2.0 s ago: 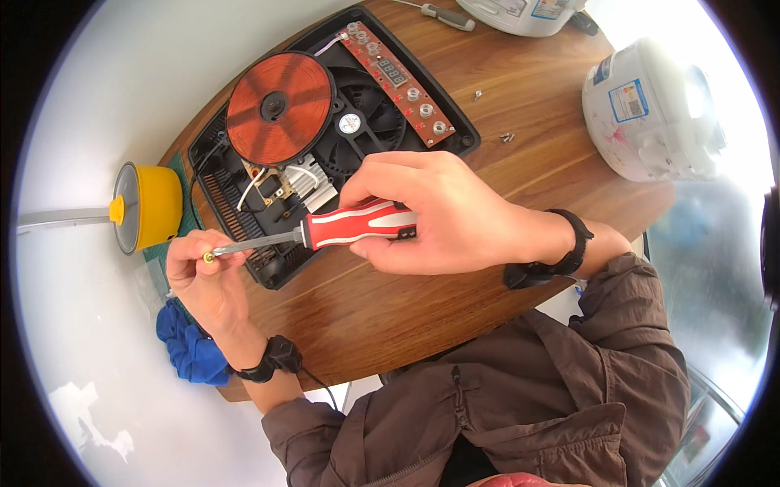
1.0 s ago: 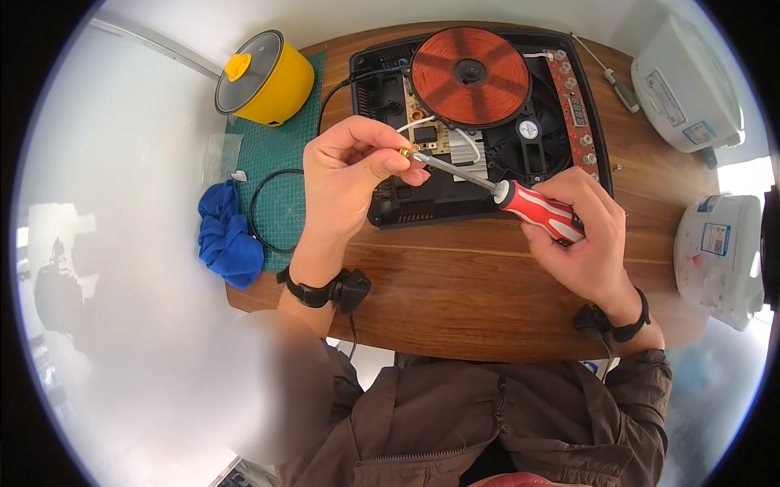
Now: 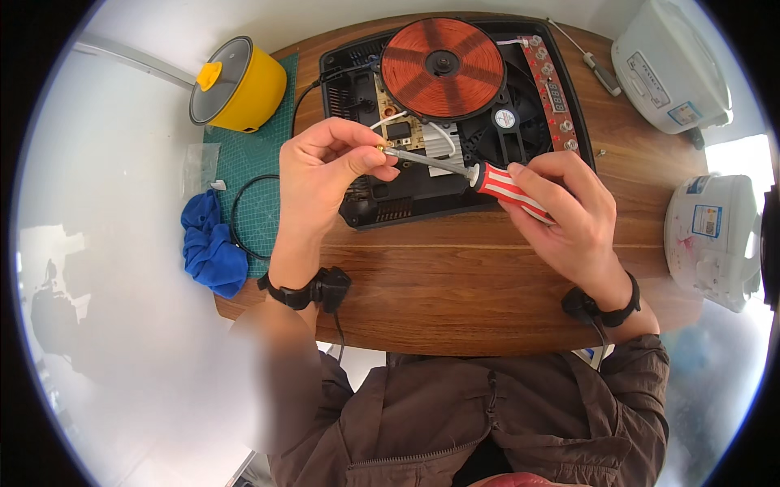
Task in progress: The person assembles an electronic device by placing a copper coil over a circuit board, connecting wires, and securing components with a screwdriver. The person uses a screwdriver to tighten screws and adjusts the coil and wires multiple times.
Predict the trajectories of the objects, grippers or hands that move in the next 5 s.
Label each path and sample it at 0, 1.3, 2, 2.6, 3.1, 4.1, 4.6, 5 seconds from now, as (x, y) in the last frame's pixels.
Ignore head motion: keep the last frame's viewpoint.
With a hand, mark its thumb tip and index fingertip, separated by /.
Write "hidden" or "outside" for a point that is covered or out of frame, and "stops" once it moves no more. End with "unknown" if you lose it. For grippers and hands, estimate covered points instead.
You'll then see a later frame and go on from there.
stars-and-stripes screwdriver: (490, 180) (476, 85) (431, 88) (397, 127) (396, 127) (395, 127) (351, 145) (356, 123)
small brass screw: (380, 149) (384, 128) hidden hidden hidden hidden hidden hidden
left hand: (378, 148)/(376, 142) (381, 131)/(373, 123) (383, 133)/(376, 122) (389, 138)/(385, 129) (387, 137)/(382, 127) (380, 138)/(386, 125) (379, 140)/(382, 128) (390, 131)/(396, 122)
right hand: (513, 199)/(513, 169) (515, 55)/(516, 36) (436, 73)/(463, 15) (390, 110)/(388, 53) (400, 97)/(411, 48) (394, 84)/(398, 37) (343, 118)/(309, 78) (346, 93)/(317, 66)

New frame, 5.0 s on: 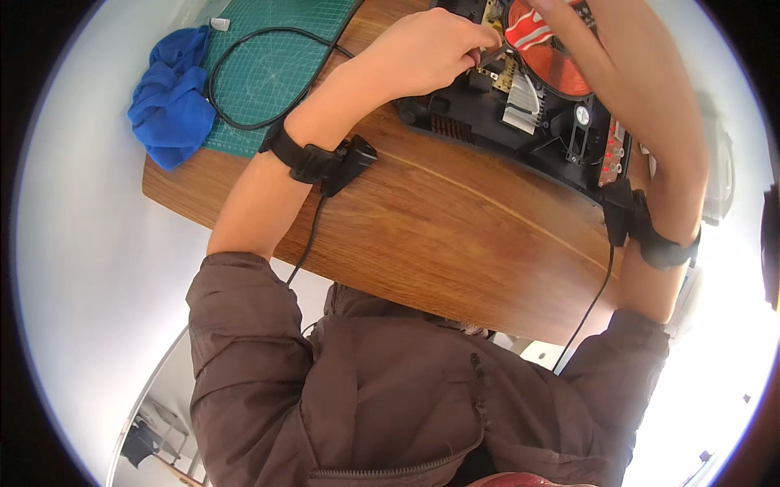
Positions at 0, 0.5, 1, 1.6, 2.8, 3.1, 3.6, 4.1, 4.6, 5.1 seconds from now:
stars-and-stripes screwdriver: (531, 29) (521, 28) (527, 31) (519, 33) (531, 34) (530, 46) (524, 36) (526, 45) (538, 45) (527, 43)
right hand: (555, 5)/outside (537, 0)/outside (545, 5)/outside (538, 5)/outside (551, 12)/outside (552, 19)/outside (563, 21)/outside (550, 31)/outside (580, 48)/outside (546, 14)/outside

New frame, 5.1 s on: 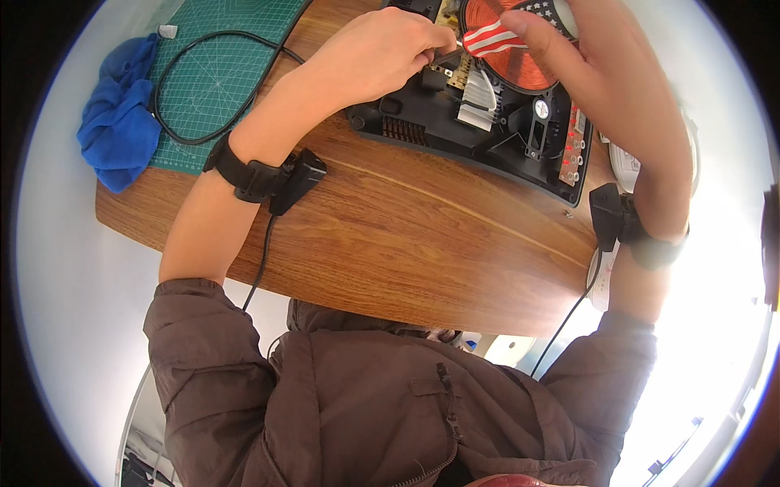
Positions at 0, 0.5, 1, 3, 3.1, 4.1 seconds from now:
stars-and-stripes screwdriver: (492, 38) (489, 32) (495, 26) (589, 140) stops
white coil lead wire: (457, 43) hidden hidden (446, 46) (446, 46) (422, 40)
left hand: (429, 58)/(445, 48) (431, 54)/(436, 47) (426, 55)/(432, 48) (442, 73)/(447, 70) (441, 73)/(447, 70) (449, 107)/(468, 97)
right hand: (515, 8)/outside (508, 5)/outside (520, 14)/outside (628, 99)/(625, 88) stops

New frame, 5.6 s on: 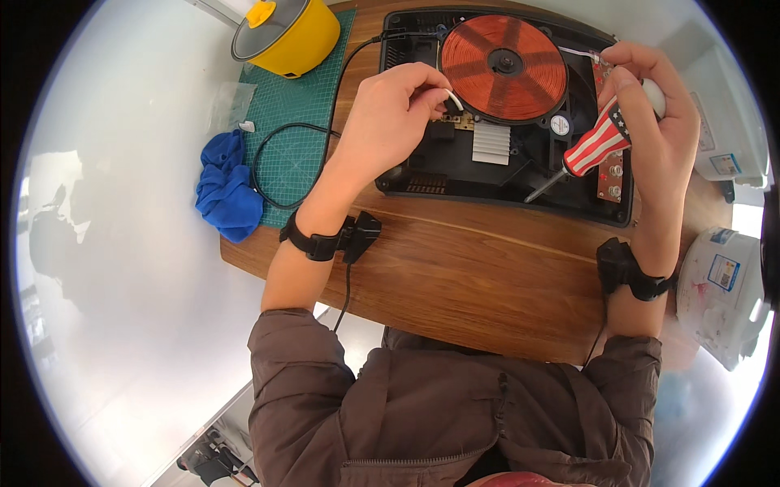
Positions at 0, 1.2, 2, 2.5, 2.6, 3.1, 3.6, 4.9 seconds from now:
stars-and-stripes screwdriver: (592, 149) (591, 152) (589, 150) (646, 143) (648, 143) (658, 150) (665, 153) (582, 127)
round copper coil: (503, 65) (503, 65) (503, 65) (508, 69) (505, 69) (503, 70) (506, 55) (509, 32)
white coil lead wire: (455, 100) hidden (478, 134) (478, 134) hidden hidden hidden hidden
left hand: (438, 91)/(444, 87) (481, 152)/(475, 146) (448, 152)/(461, 135) (469, 114)/(469, 62) (491, 131)/(490, 47) (499, 140)/(526, 45) (522, 108)/(529, 56) (501, 44)/(503, 26)
right hand: (620, 73)/(603, 56) (617, 75)/(601, 58) (614, 76)/(603, 62) (691, 79)/(681, 63) (696, 80)/(686, 65) (707, 91)/(697, 75) (717, 97)/(706, 79) (545, 16)/(528, 39)

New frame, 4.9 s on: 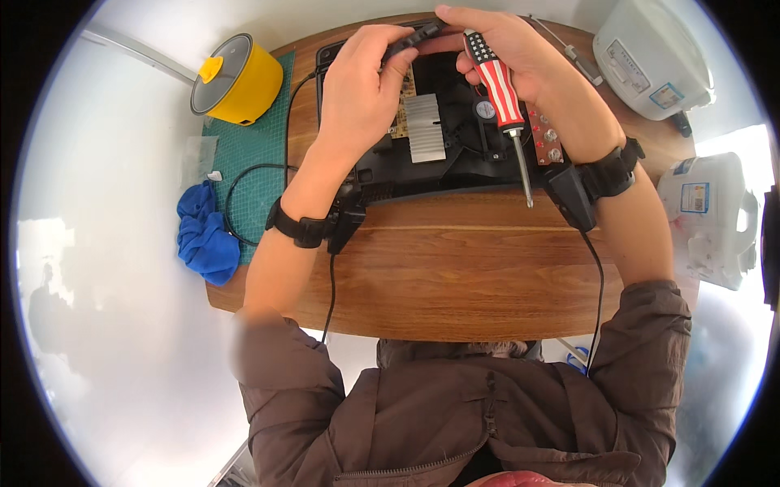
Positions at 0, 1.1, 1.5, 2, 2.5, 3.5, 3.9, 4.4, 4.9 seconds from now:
stars-and-stripes screwdriver: (505, 103) (520, 120) (530, 148) (538, 146) (542, 146) (495, 122) (499, 126) (498, 127) (491, 126)
round copper coil: (420, 39) (406, 57) (412, 81) (408, 99) stops
left hand: (408, 51)/(408, 35) (366, 99)/(378, 53) (376, 121)/(376, 59) (380, 134)/(372, 72) (397, 169)/(380, 83) (397, 176)/(373, 99) (392, 176)/(374, 96) (387, 176)/(373, 100) (383, 175)/(372, 99)
right hand: (445, 15)/(437, 40) (461, 33)/(475, 57) (468, 78)/(474, 91) (458, 108)/(461, 105) (461, 108)/(469, 98) (464, 140)/(473, 78) (470, 147)/(473, 80) (476, 136)/(471, 85) (472, 133)/(467, 83)

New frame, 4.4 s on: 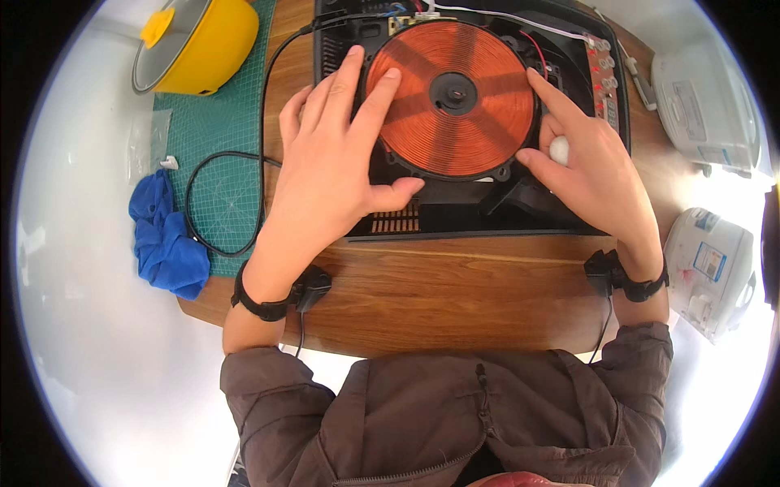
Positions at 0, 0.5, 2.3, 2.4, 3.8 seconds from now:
stars-and-stripes screwdriver: (559, 151) (551, 147) hidden hidden (608, 272)
left hand: (402, 181)/(398, 78) (396, 178)/(397, 76) (387, 167)/(392, 70) (388, 166)/(391, 72) (485, 281)/(499, 281)
right hand: (531, 156)/(534, 83) (525, 150)/(532, 81) (648, 164)/(645, 160) (653, 166)/(650, 162) (682, 260)/(679, 152)

